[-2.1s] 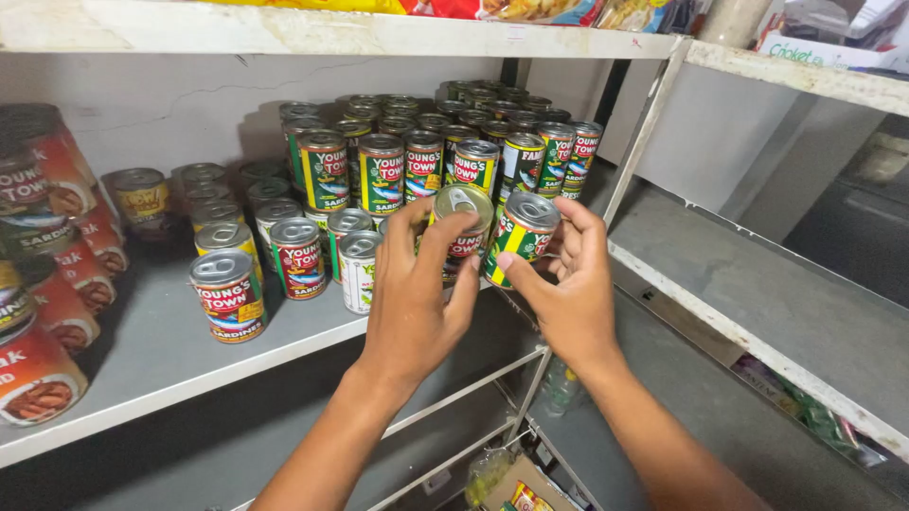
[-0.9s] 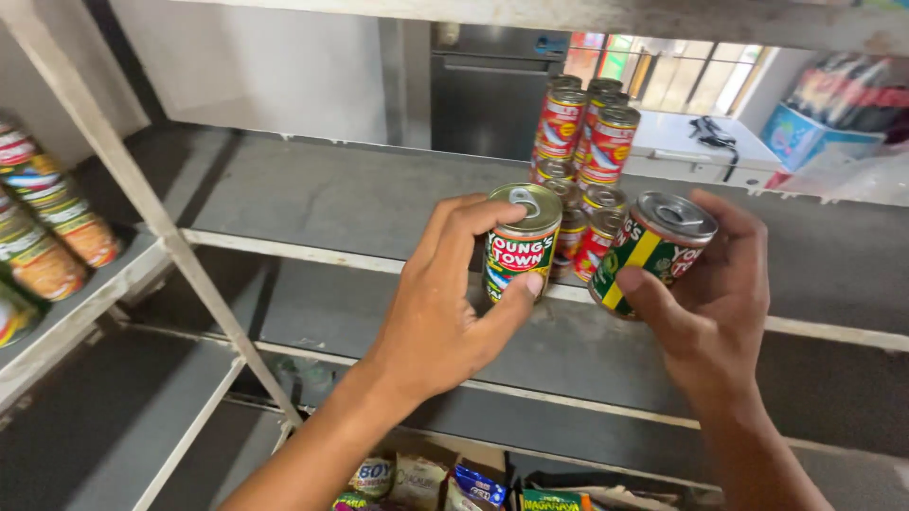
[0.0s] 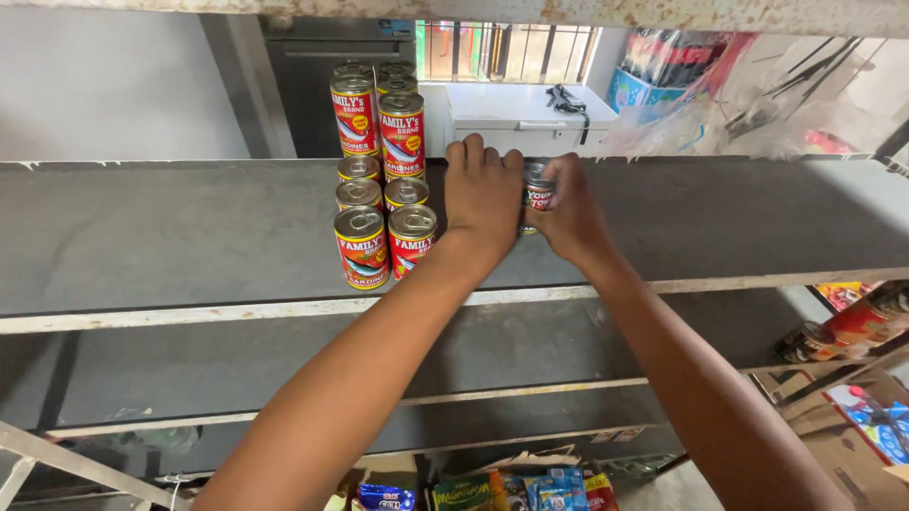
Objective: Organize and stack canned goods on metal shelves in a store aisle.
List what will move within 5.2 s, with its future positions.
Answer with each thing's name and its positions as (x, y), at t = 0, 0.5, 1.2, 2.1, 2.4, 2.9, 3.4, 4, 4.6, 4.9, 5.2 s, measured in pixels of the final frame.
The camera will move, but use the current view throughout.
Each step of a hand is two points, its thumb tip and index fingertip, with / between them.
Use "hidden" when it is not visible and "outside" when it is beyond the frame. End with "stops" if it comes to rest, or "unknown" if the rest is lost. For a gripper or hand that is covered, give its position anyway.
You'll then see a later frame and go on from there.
green Young's Town sardine can: (538, 196) (511, 161) (504, 168) (495, 164) stops
left hand: (509, 198)/(503, 168) (489, 163)/(484, 155) (482, 139)/(479, 136) (472, 130)/(472, 125) stops
right hand: (526, 213)/(552, 176) (492, 166)/(515, 138) (510, 180)/(517, 145) (503, 183)/(500, 143) (503, 180)/(505, 144) (503, 190)/(499, 146) (507, 189)/(495, 158) (503, 200)/(491, 168) (508, 197)/(495, 173) stops

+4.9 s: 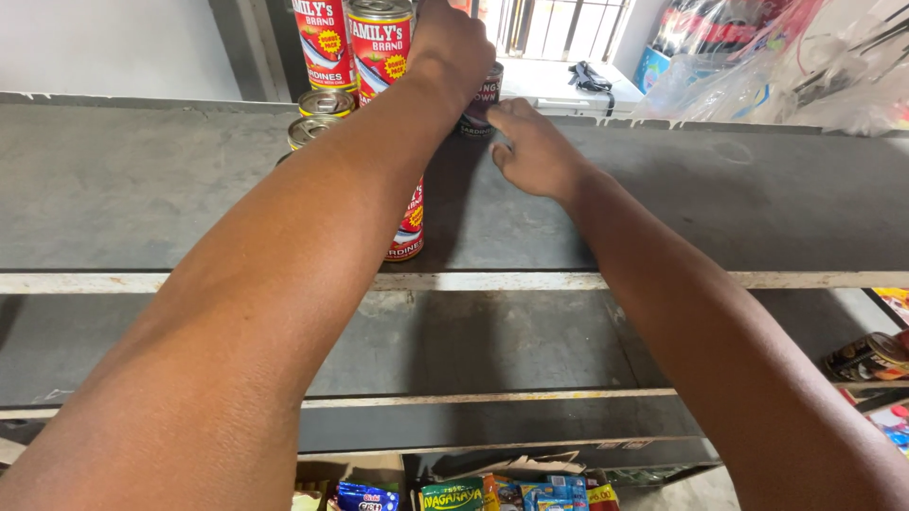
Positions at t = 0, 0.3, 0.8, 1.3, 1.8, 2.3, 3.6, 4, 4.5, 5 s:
left hand: (460, 68)/(462, 66) (458, 69)/(461, 65) (460, 66)/(464, 66) (463, 71)/(464, 70) (464, 79)/(466, 67) (510, 89)/(511, 73) unknown
right hand: (495, 150)/(486, 116) (494, 149)/(487, 120) (498, 149)/(487, 115) (499, 152)/(490, 120) (503, 151)/(482, 106) (508, 127)/(506, 104) unknown

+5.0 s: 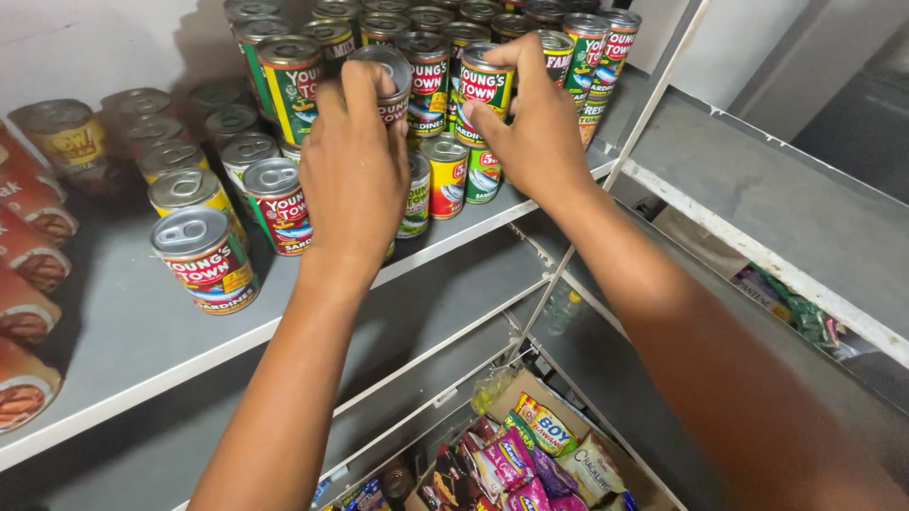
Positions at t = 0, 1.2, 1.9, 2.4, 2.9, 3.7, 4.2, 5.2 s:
green Young's Town sardine can: (382, 89) (425, 107) outside hidden hidden hidden hidden outside
green Young's Town sardine can: (481, 94) (558, 116) outside outside outside outside outside outside
left hand: (400, 125)/(375, 87) (450, 157)/(438, 127) outside outside outside outside outside outside
right hand: (470, 106)/(499, 59) (569, 137)/(609, 100) outside outside outside outside outside outside

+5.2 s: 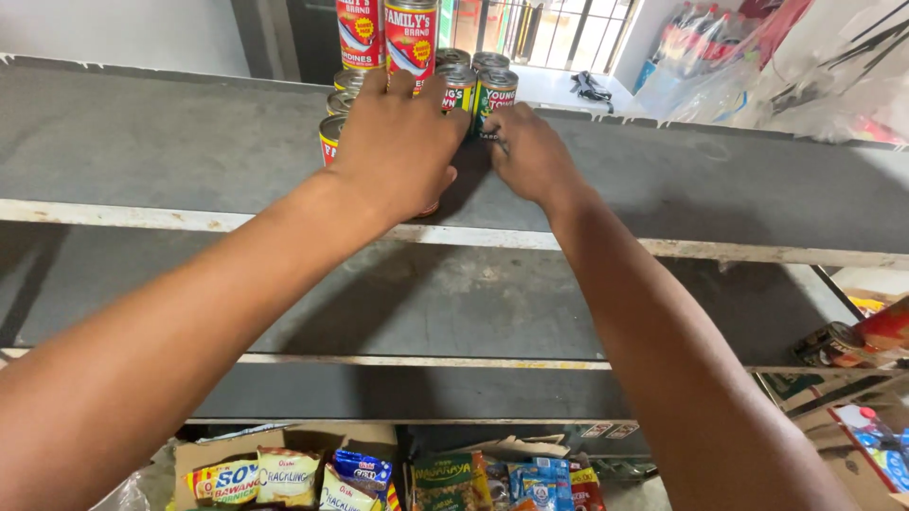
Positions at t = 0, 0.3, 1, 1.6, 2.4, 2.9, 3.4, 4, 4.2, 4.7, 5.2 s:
left hand: (445, 177)/(443, 131) (435, 175)/(451, 131) (422, 206)/(410, 116) outside unknown
right hand: (497, 147)/(492, 127) (496, 147)/(488, 126) (493, 151)/(484, 146) (472, 122)/(475, 123) unknown

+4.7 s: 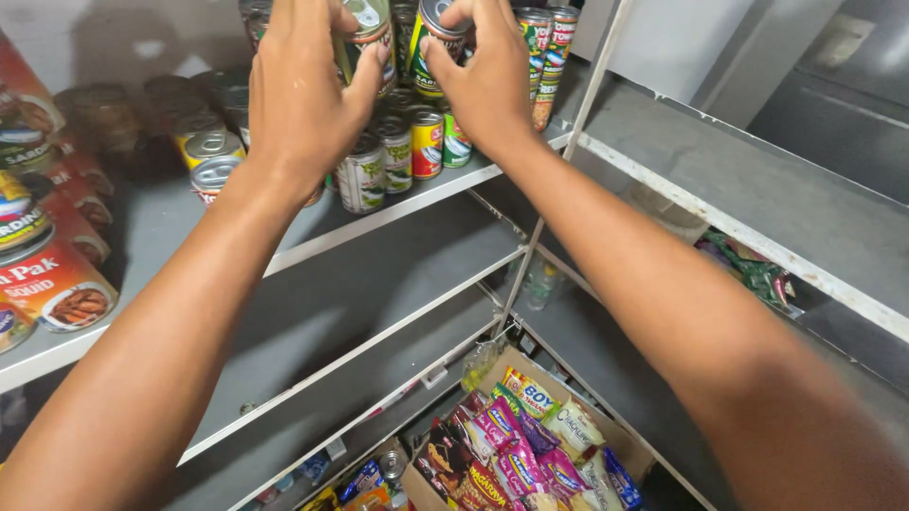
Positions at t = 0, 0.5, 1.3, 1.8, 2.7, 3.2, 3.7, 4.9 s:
green Young's Town sardine can: (365, 43) (677, 96) outside outside outside outside outside outside
green Young's Town sardine can: (442, 43) (727, 109) outside outside outside outside outside outside
left hand: (373, 52)/(338, 20) (683, 78)/(664, 40) outside outside outside outside outside outside
right hand: (430, 42)/(453, 21) (715, 98)/(782, 44) outside outside outside outside outside outside

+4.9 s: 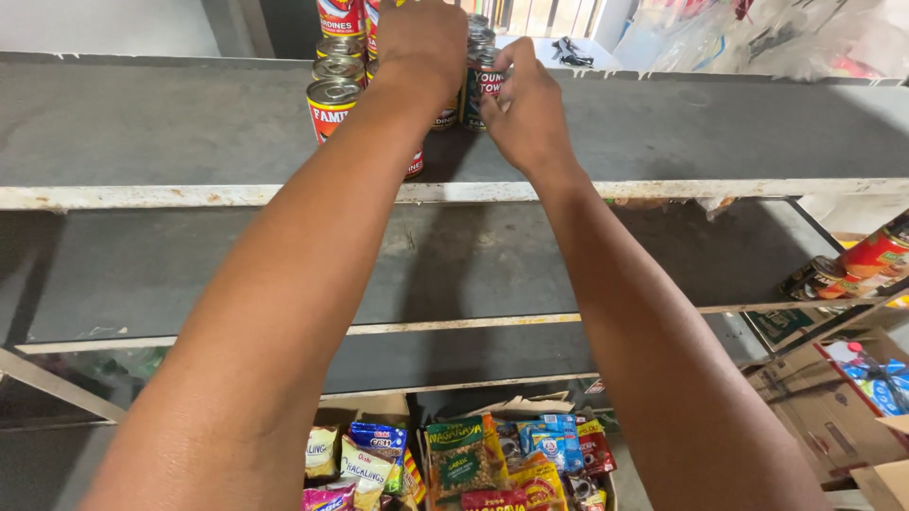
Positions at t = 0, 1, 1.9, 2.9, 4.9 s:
green Young's Town sardine can: (446, 114) (448, 104) (435, 85) (435, 85) hidden
green Young's Town sardine can: (486, 89) (483, 81) (465, 74) (407, 71) (407, 71)
red Family's Brand sardine can: outside outside outside outside (414, 56)
left hand: (440, 59)/(444, 42) (437, 63)/(438, 33) (247, 94)/(240, 91) (221, 102)/(201, 114) (224, 113)/(205, 120)
right hand: (486, 97)/(503, 63) (485, 115)/(492, 99) (472, 104)/(474, 103) outside outside

